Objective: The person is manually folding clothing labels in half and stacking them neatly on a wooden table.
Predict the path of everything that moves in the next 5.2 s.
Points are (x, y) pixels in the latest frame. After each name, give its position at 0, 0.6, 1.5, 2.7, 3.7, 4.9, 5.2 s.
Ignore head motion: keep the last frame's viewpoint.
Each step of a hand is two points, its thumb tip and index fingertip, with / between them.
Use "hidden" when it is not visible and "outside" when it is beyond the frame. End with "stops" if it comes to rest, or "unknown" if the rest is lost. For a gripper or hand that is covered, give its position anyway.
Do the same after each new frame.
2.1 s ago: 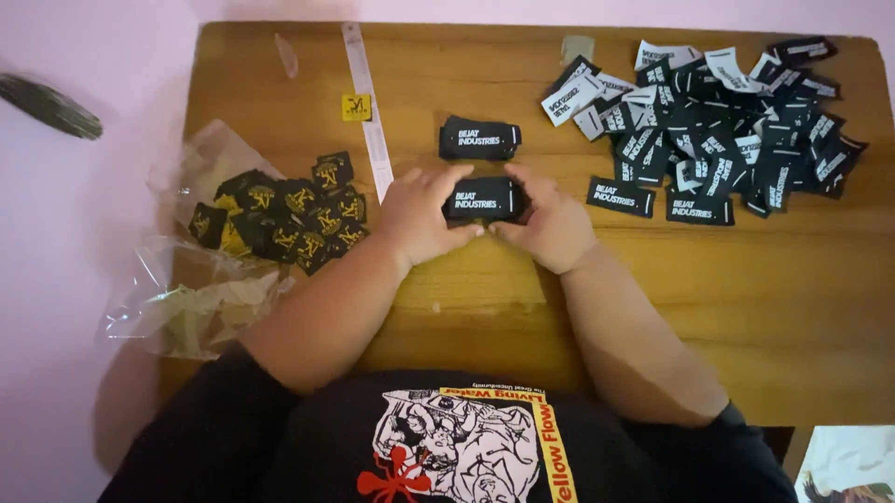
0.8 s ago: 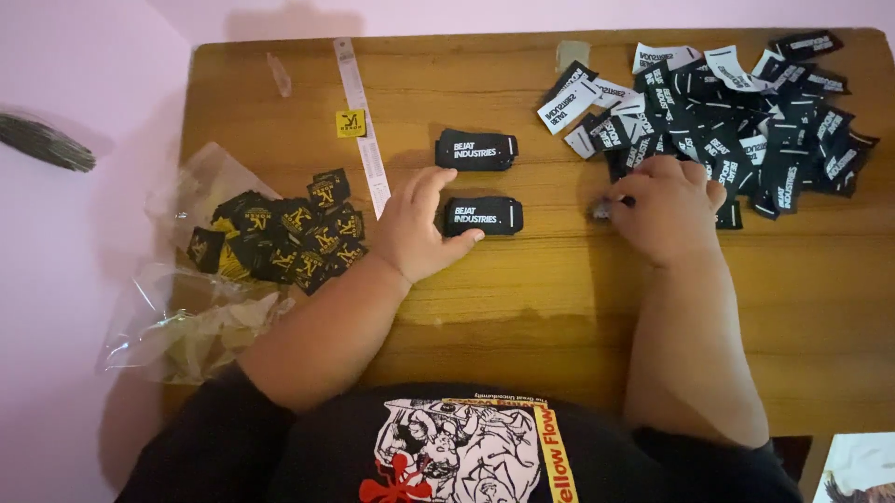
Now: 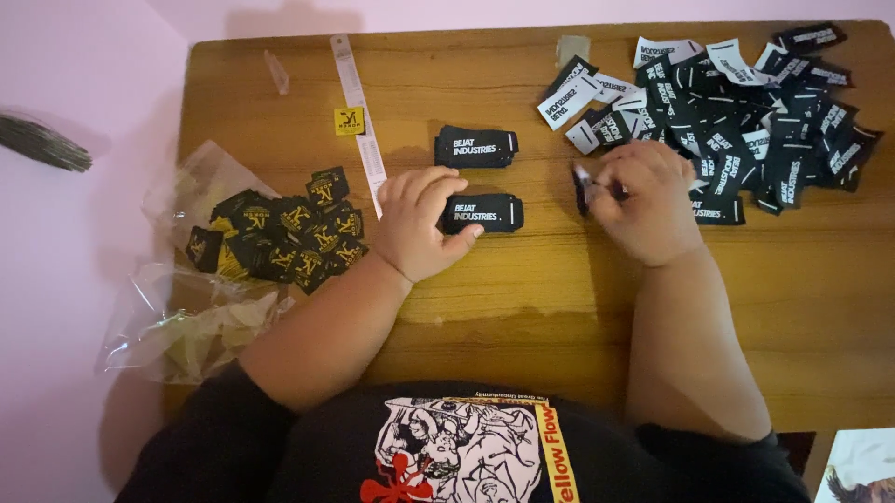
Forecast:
black Bejat Industries label: (585, 189) (488, 230) (484, 210) (508, 197) (488, 206) stops
left hand: (478, 230)/(465, 184) (470, 224)/(470, 221) (460, 204)/(458, 196) (485, 235)/(473, 183) (479, 242)/(483, 213) (485, 241)/(486, 200) (480, 233)/(481, 200)
right hand: (591, 195)/(600, 190) (511, 243)/(506, 219) (508, 211)/(511, 201) (528, 209)/(530, 202) (514, 206)/(513, 192) (491, 231)/(490, 202) (499, 225)/(503, 202)

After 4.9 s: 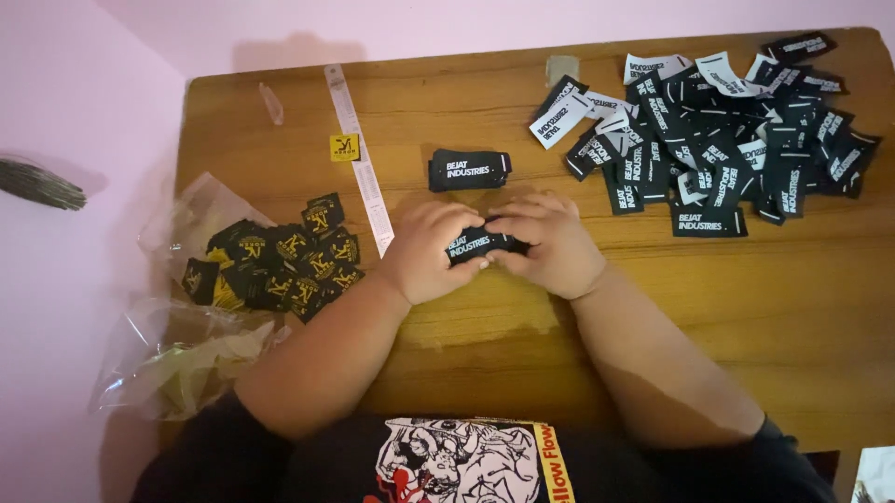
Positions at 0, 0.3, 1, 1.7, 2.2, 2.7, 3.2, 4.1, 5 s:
black Bejat Industries label: hidden hidden (631, 148) (472, 242) (478, 223) (481, 270) (486, 244) (479, 233) (493, 237)
left hand: (483, 263)/(482, 223) (478, 255)/(478, 223) (477, 257)/(477, 217) (482, 257)/(464, 215) (451, 233)/(453, 225) (492, 288)/(483, 241) (462, 245)/(449, 206) (477, 250)/(475, 201) (480, 257)/(490, 219)
right hand: (488, 254)/(486, 225) (496, 248)/(499, 225) (611, 175)/(608, 155) (504, 273)/(486, 248) (514, 228)/(507, 212) (487, 272)/(483, 263) (519, 243)/(516, 230) (487, 257)/(483, 229) (511, 250)/(520, 242)

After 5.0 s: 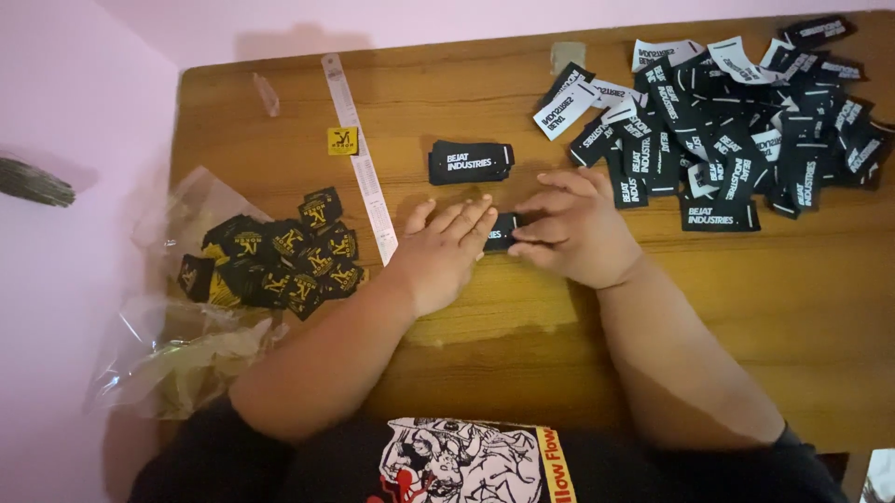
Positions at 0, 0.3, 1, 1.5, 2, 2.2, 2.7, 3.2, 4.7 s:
black Bejat Industries label: (592, 141) (592, 141) (567, 166) (516, 233) (491, 241) (491, 230) (482, 229) (494, 232) (494, 232)
left hand: (481, 252)/(492, 212) (481, 258)/(488, 205) (485, 258)/(486, 204) (496, 252)/(472, 196) (487, 265)/(488, 232) (470, 246)/(474, 225) (458, 232)/(463, 224) (483, 250)/(500, 215) (473, 250)/(495, 218)
right hand: (513, 244)/(522, 236) (557, 194)/(561, 167) (585, 171)/(596, 142) (530, 242)/(532, 243) (511, 242)/(512, 244) (513, 230)/(506, 210) (507, 233)/(505, 223) (505, 243)/(512, 238) (504, 249)/(499, 237)

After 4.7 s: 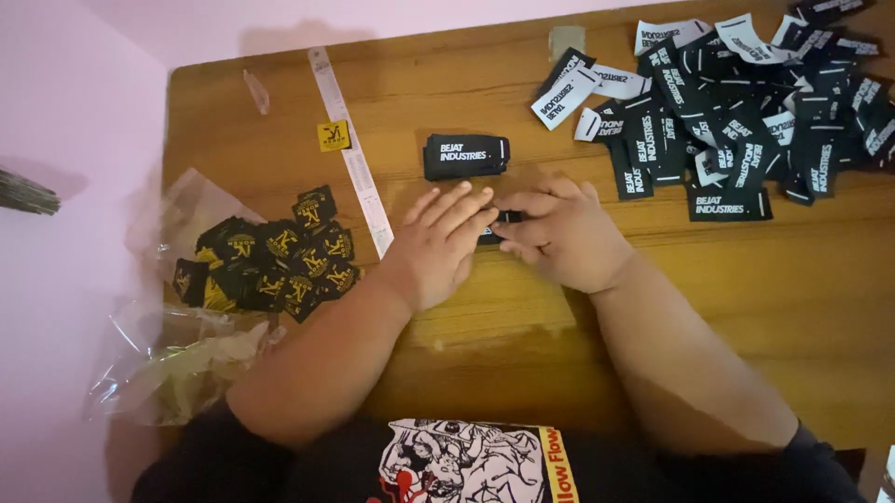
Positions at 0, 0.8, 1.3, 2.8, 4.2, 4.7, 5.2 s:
left hand: (473, 248)/(495, 215) (469, 246)/(485, 217) (429, 204)/(408, 148) (447, 201)/(415, 151) (482, 247)/(471, 192) (479, 256)/(470, 202) (478, 253)/(472, 210)
right hand: (504, 246)/(499, 234) (509, 246)/(503, 229) (489, 246)/(506, 158) (491, 258)/(495, 160) (507, 263)/(506, 219) (634, 157)/(668, 144) (670, 148)/(684, 137)

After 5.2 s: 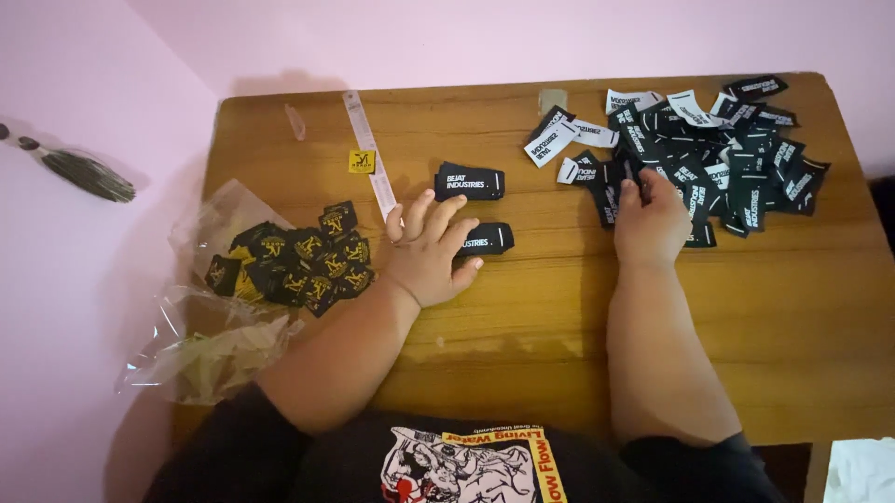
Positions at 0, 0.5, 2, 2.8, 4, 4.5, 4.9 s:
black Bejat Industries label: (633, 179) (629, 190) (491, 261) (476, 227) hidden (479, 234) (478, 233)
left hand: (475, 262)/(472, 225) (475, 262)/(473, 227) (495, 298)/(482, 233) (454, 226)/(452, 220) (481, 267)/(484, 219) (478, 260)/(480, 223) (474, 258)/(476, 237)
right hand: (632, 185)/(644, 177) (626, 187)/(648, 157) (489, 247)/(495, 230) (513, 224)/(517, 207) (488, 267)/(482, 256) (488, 258)/(484, 238) (491, 256)/(489, 237)

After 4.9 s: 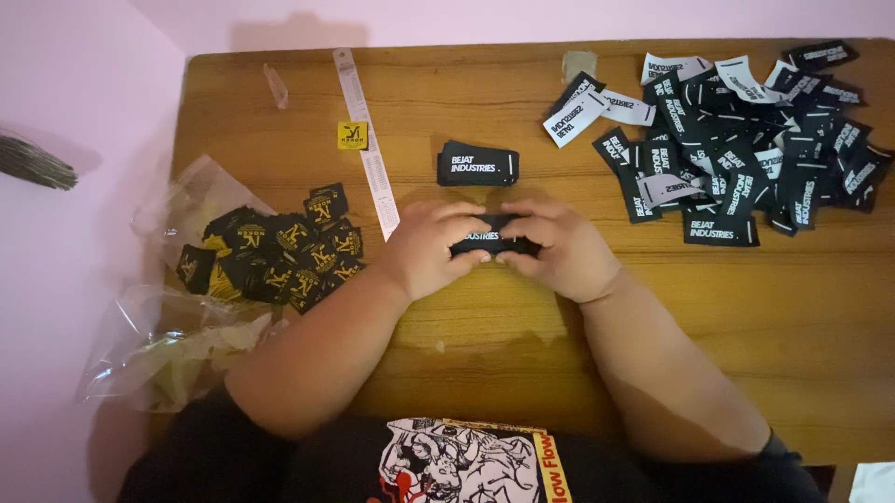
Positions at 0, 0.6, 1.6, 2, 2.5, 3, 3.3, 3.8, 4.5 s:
black Bejat Industries label: (670, 187) (670, 187) (559, 232) (503, 253) (508, 236) (488, 248) (493, 251) (489, 234) (483, 235)
left hand: (482, 254)/(486, 230) (483, 253)/(484, 236) (505, 289)/(501, 243) (487, 251)/(483, 240) (476, 245)/(476, 231) (482, 246)/(476, 238) (484, 256)/(471, 229) (465, 236)/(470, 210) (455, 235)/(453, 221)
right hand: (501, 253)/(501, 231) (508, 248)/(521, 240) (553, 230)/(558, 189) (509, 265)/(510, 209) (538, 233)/(549, 197) (504, 292)/(503, 232) (518, 259)/(515, 243) (513, 231)/(528, 206) (505, 235)/(508, 224)

